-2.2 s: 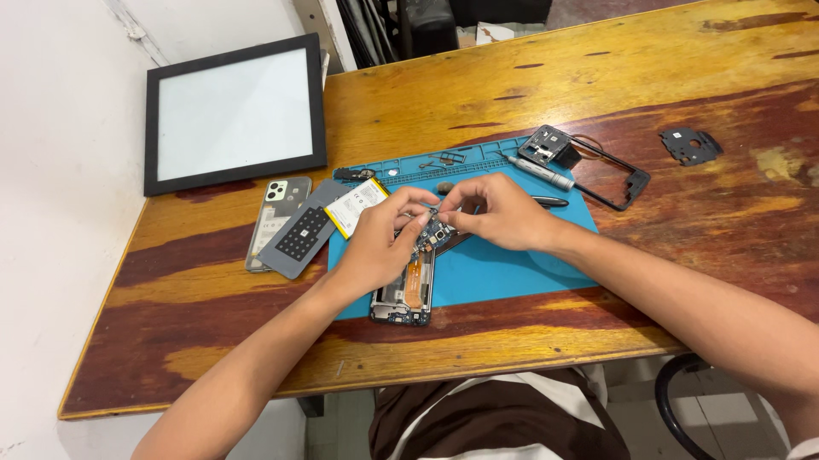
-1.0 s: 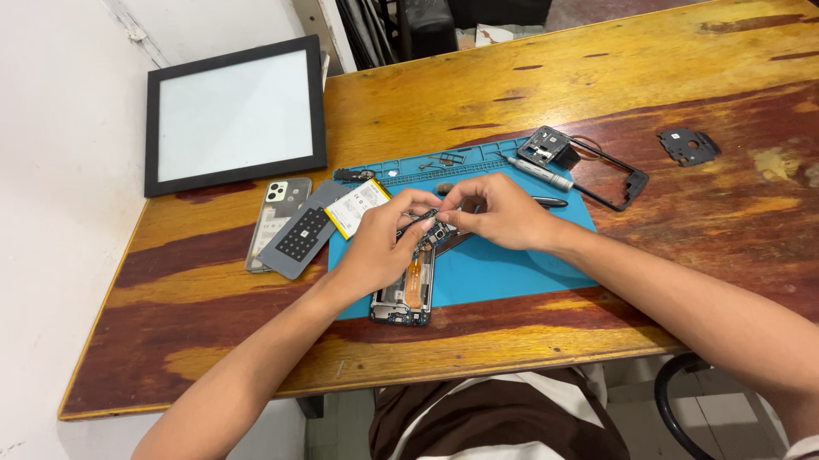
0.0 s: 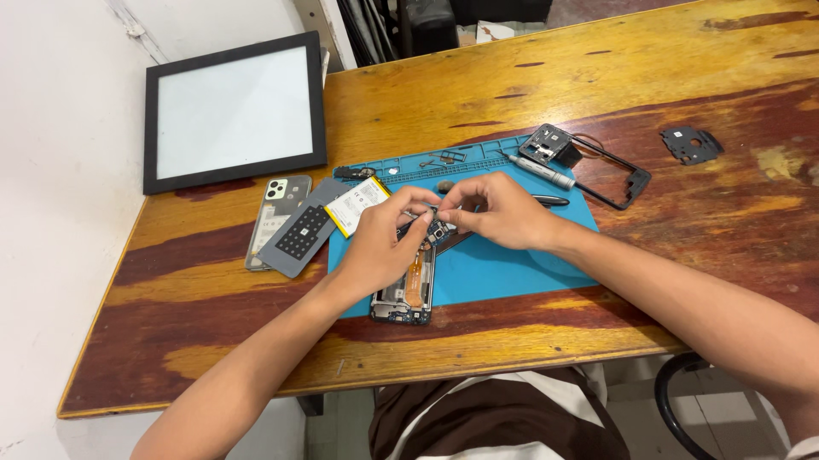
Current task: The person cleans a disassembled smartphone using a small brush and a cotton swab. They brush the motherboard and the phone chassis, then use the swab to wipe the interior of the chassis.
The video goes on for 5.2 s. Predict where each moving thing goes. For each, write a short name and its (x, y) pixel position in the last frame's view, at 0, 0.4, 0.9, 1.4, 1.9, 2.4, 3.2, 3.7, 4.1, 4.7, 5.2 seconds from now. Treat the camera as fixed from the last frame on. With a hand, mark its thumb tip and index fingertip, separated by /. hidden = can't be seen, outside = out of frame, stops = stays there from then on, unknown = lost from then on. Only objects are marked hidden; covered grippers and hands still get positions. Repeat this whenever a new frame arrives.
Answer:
phone motherboard: (433, 229) (433, 228) (433, 229) (433, 229) (431, 228) (432, 227) (433, 219) (436, 223) (434, 218) (426, 209) (428, 207)
right hand: (442, 216)/(439, 219) (444, 219)/(439, 217) (441, 222)/(439, 221) (445, 219)/(440, 219) (441, 218)/(438, 222) (437, 212)/(438, 216) (444, 201)/(442, 204) (441, 203)/(440, 210) (446, 192)/(449, 209) (445, 200)/(461, 212) (443, 206)/(457, 215)

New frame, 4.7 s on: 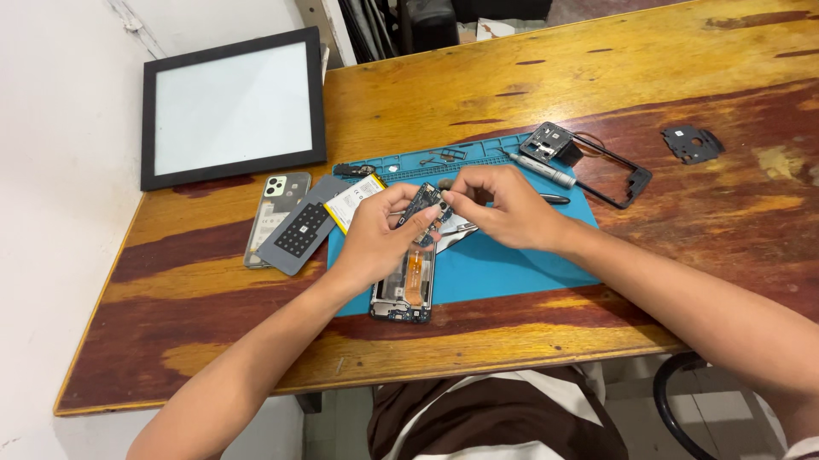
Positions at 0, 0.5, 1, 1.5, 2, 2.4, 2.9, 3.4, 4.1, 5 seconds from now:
phone motherboard: (426, 207) (428, 205) (424, 198) (421, 189) (429, 202) (429, 202) (423, 198) (418, 194) (421, 201) (418, 195)
small black brush: (552, 198) (552, 198) (552, 198) (552, 198) (552, 198) (521, 199) (497, 199) (486, 131) (454, 196) (462, 180)
left hand: (436, 212)/(438, 204) (433, 206)/(442, 192) (426, 200)/(426, 192) (424, 197)/(422, 184) (442, 226)/(425, 176) (439, 229)/(425, 174) (432, 224)/(417, 174) (427, 221)/(412, 172) (431, 227)/(416, 179) (422, 219)/(407, 171)
right hand: (446, 198)/(461, 211) (444, 204)/(457, 213) (450, 187)/(453, 204) (446, 189)/(448, 197) (449, 183)/(461, 203) (452, 184)/(461, 204) (504, 204)/(514, 197) (512, 131)/(517, 135) (466, 192)/(486, 197) (480, 180)/(500, 189)

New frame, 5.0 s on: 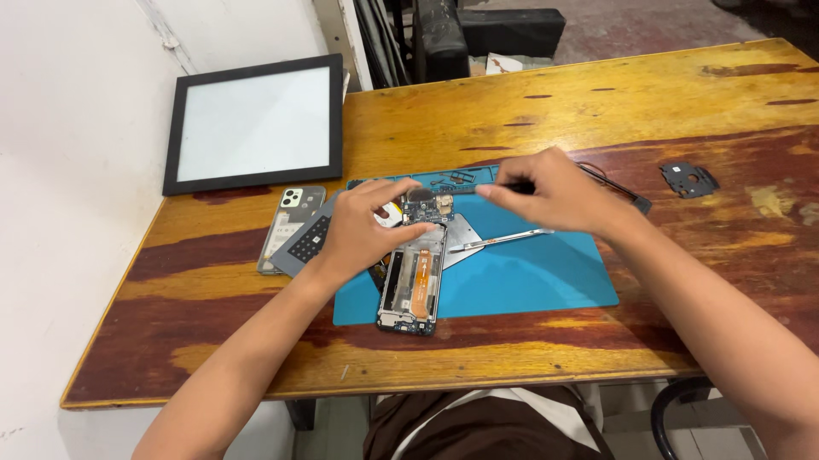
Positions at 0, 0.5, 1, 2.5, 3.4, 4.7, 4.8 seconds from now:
phone motherboard: (427, 207) (425, 203) (419, 195) (417, 196) (416, 196) (408, 182) (408, 177)
small black brush: (472, 190) (464, 189) (478, 177) (469, 193) (468, 200) (495, 162) (489, 173)
left hand: (430, 229)/(418, 184) (429, 225)/(415, 180) (427, 218)/(416, 181) (425, 220)/(411, 178) (425, 221)/(409, 178) (399, 180)/(407, 187) (390, 172)/(418, 197)
right hand: (487, 195)/(505, 205) (476, 195)/(487, 200) (487, 180)/(505, 192) (481, 196)/(503, 209) (486, 202)/(505, 215) (506, 164)/(524, 186) (501, 176)/(515, 196)

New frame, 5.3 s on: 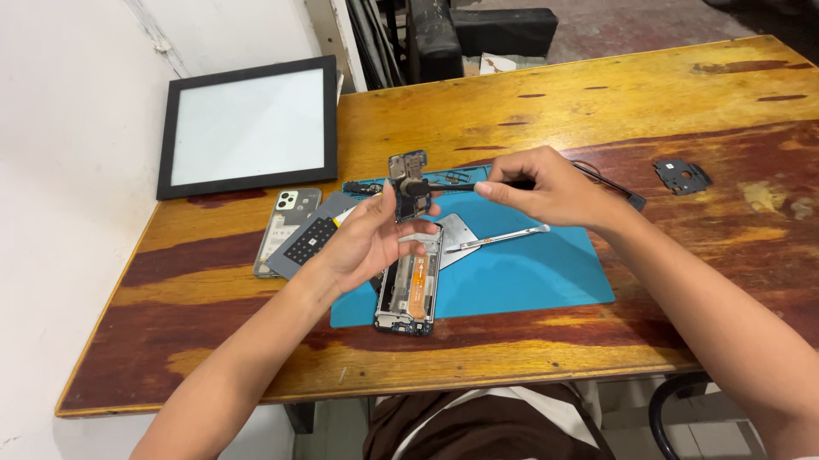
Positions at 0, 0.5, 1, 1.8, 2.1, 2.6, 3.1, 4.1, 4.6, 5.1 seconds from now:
phone motherboard: (409, 185) (410, 199) (400, 194) (396, 202) (396, 202) (390, 202) (390, 212) (387, 208) (402, 202) (414, 217)
small black brush: (468, 187) (463, 179) (451, 194) (466, 226) (461, 191) (457, 199) (486, 192) (483, 227) (475, 207) (485, 154)
left hand: (387, 184)/(429, 193) (383, 198)/(428, 192) (374, 204)/(411, 196) (372, 217)/(420, 193) (365, 220)/(422, 185) (368, 219)/(409, 185) (367, 236)/(415, 196) (366, 233)/(407, 194) (380, 219)/(415, 171) (396, 236)/(436, 192)
right hand: (483, 190)/(497, 203) (477, 185)/(490, 197) (465, 201)/(491, 215) (482, 228)/(513, 236) (478, 189)/(494, 215) (475, 203)/(500, 222) (500, 192)/(523, 211) (496, 223)/(521, 228) (487, 207)/(515, 214) (498, 162)/(514, 170)

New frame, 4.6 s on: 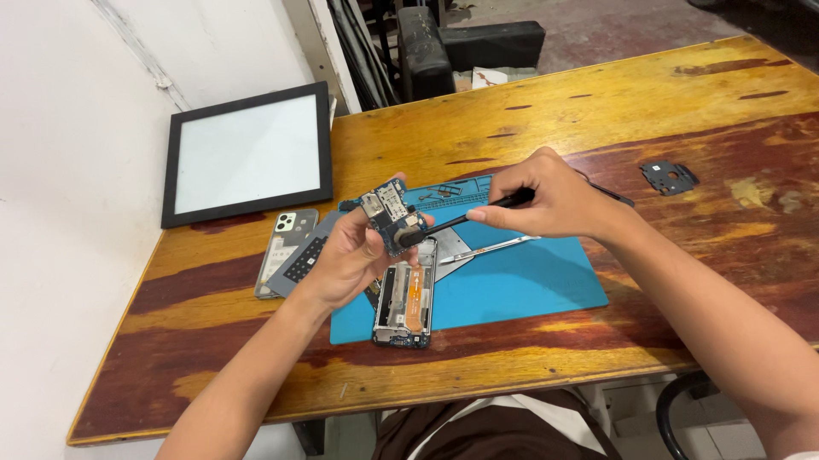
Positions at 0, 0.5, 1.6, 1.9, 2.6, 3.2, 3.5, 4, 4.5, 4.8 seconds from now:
phone motherboard: (393, 216) (405, 230) (381, 207) stops
small black brush: (466, 217) (473, 164) (468, 183) stops
left hand: (372, 234)/(405, 185) (388, 250)/(427, 204) (379, 236)/(391, 192) stops
right hand: (478, 217)/(506, 222) (487, 172)/(503, 179) (482, 184)/(503, 198) stops

